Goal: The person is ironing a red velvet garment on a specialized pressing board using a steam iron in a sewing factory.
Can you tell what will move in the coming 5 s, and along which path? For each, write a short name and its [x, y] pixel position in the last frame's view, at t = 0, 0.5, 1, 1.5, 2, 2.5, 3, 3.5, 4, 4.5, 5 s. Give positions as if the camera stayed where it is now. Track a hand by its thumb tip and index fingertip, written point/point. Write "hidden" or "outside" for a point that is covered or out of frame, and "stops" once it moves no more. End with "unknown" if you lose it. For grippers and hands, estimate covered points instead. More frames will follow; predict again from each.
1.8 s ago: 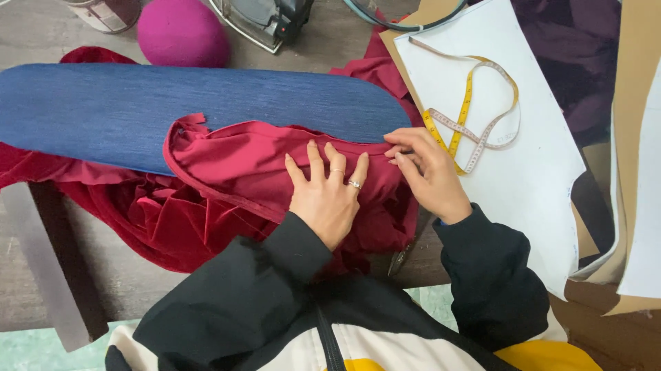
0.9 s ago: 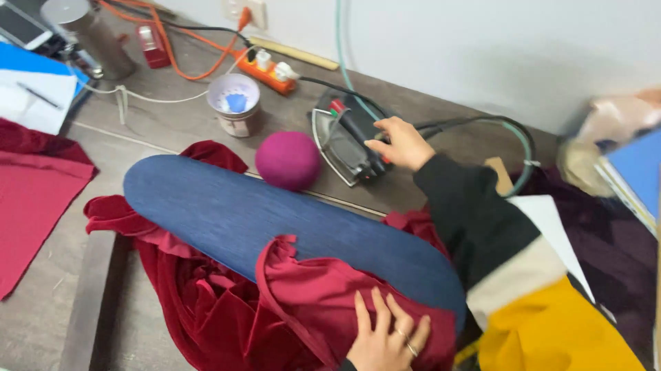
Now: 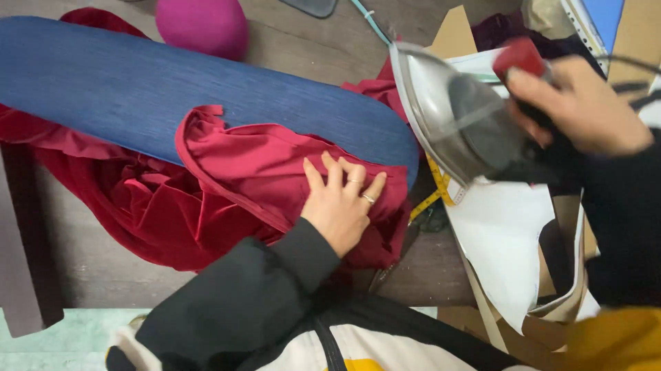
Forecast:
steam iron: [470, 118] [446, 184] [407, 160] [458, 181] [448, 87] [283, 1] [296, 19] stops
red velvet garment: [258, 191] [252, 193] [237, 195] [230, 194] [233, 184] [221, 187] [266, 193] [273, 238] [276, 254] [295, 252] [322, 237]
left hand: [369, 211]/[383, 172] [344, 202]/[349, 169] [315, 182]/[312, 146] [304, 167]/[299, 136] [303, 167]/[299, 132] [296, 160]/[294, 128] [281, 134]/[272, 121] [277, 179]/[279, 168] [272, 217]/[266, 204] [284, 215]/[280, 208] [333, 189]/[320, 180]
right hand: [500, 76]/[534, 135] [461, 204]/[495, 197] [416, 185]/[455, 166] [470, 204]/[479, 178] [438, 51]/[479, 78] outside [317, 42]/[314, 43] [325, 194]/[319, 178] [375, 233]/[372, 235] [389, 229]/[386, 219] [404, 210]/[405, 201]

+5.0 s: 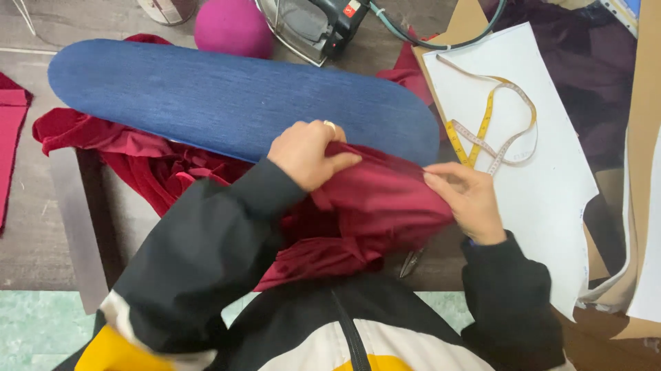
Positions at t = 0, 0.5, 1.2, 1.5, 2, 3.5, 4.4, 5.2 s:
steam iron: [312, 26] [312, 26] [312, 26] [312, 26] [312, 26] [456, 165] [367, 114] [338, 101]
red velvet garment: [346, 206] [349, 193] [344, 189] [346, 188] [268, 168] [300, 187] [307, 184] [303, 191]
left hand: [353, 157]/[340, 151] [337, 128]/[319, 123] [333, 130]/[326, 131] [334, 155]/[332, 131] [333, 160]/[333, 129] [359, 173]/[366, 136] [292, 154]/[283, 127] [255, 141]/[253, 135]
right hand: [425, 176]/[424, 168] [419, 158]/[428, 158] [441, 148]/[436, 144] [386, 167]/[381, 135] outside [464, 176]/[493, 176] [366, 132]/[412, 113] [328, 123]/[381, 94]

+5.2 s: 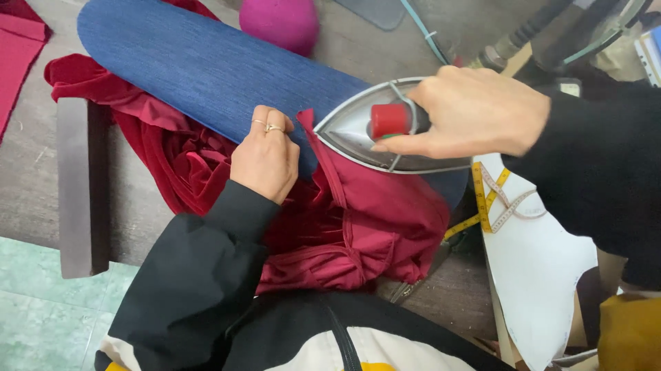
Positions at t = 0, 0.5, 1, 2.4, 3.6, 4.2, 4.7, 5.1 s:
steam iron: [390, 126] [488, 209] [470, 74] [346, 49] stops
red velvet garment: [330, 211] [330, 211] [311, 198] [326, 219] [326, 221] [298, 247] [298, 236] [307, 229]
left hand: [288, 142]/[288, 135] [302, 138]/[294, 138] [331, 132]/[310, 128] [305, 161]/[301, 159] [291, 254]/[293, 242] [302, 211]/[299, 197] [252, 227]/[254, 223] [249, 212]/[239, 199]
right hand: [377, 149]/[439, 132] [499, 223]/[512, 211] [461, 42]/[518, 70] [415, 196]/[413, 162] [416, 203]/[424, 198] [327, 226]/[323, 219] [344, 236]/[344, 216] [392, 245]/[410, 232]

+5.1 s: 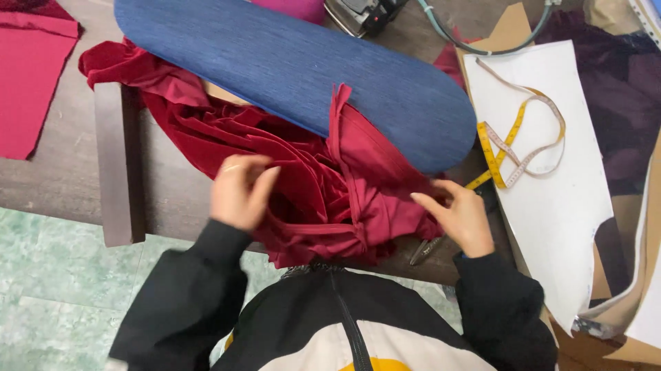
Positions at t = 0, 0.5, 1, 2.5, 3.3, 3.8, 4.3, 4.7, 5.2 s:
red velvet garment: [330, 185] [332, 191] [273, 195] [259, 215] [282, 176] [194, 160] [359, 104] [357, 136] [345, 122]
left hand: [276, 171]/[266, 161] [312, 158]/[310, 148] [164, 160]/[171, 145] [179, 202]/[182, 188] [317, 242]/[283, 225] outside unknown
right hand: [413, 193]/[428, 183] [403, 191]/[417, 171] [321, 247]/[313, 243] [297, 148]/[299, 160] [286, 56]/[288, 79] [469, 69]/[453, 120] [540, 152]/[536, 182] [476, 134]/[469, 141] [452, 145]/[443, 121]

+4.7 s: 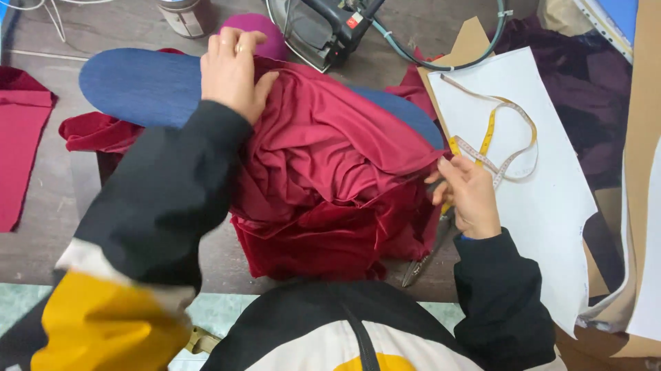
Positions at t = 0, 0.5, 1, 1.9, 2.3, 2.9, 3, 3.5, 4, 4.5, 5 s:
red velvet garment: [325, 175] [313, 161] [321, 172] [302, 217] [299, 214] [295, 230] [293, 242] [389, 249] [337, 219] [330, 229] [322, 238]
left hand: [275, 76]/[264, 45] [341, 186]/[329, 168] [311, 213]/[310, 207] [262, 158]/[254, 152] [252, 171]/[246, 167] [309, 202]/[303, 198] [308, 200]/[311, 205] [358, 250]/[376, 231] [308, 199]/[303, 181] [285, 209]/[282, 192] [290, 246]/[278, 206]
right hand: [441, 158]/[436, 164] [420, 171]/[407, 149] [426, 173]/[423, 168] [385, 186]/[378, 181] [380, 184]/[374, 179] [284, 255]/[284, 223] [288, 236]/[286, 225] [413, 234]/[425, 217] [394, 175]/[394, 163] [409, 185]/[403, 174] [414, 196]/[407, 182]

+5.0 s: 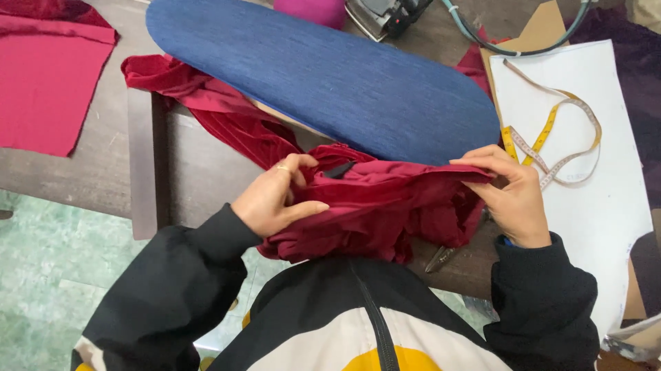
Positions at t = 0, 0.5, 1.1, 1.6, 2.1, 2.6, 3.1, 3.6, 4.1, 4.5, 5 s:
red velvet garment: [356, 206] [359, 208] [358, 210] [214, 178] [247, 193] [380, 195] [383, 162] [388, 166] stops
left hand: [325, 208]/[318, 168] [307, 202]/[333, 180] [313, 197]/[313, 182] [94, 81]/[88, 68] [106, 118]/[86, 103] [299, 147]/[306, 131] [356, 57]/[348, 49] [412, 113]/[416, 95] [460, 133]/[456, 135] [459, 131]/[462, 131] [454, 137]/[457, 134]
right hand: [460, 178]/[455, 162] [468, 183]/[465, 171] [467, 186]/[466, 172] [314, 155]/[306, 142] [524, 57]/[542, 4] [499, 196]/[493, 176] [484, 151]/[481, 149] [481, 149]/[480, 141] [478, 166]/[478, 161] [458, 180]/[459, 172] [475, 166]/[471, 168]

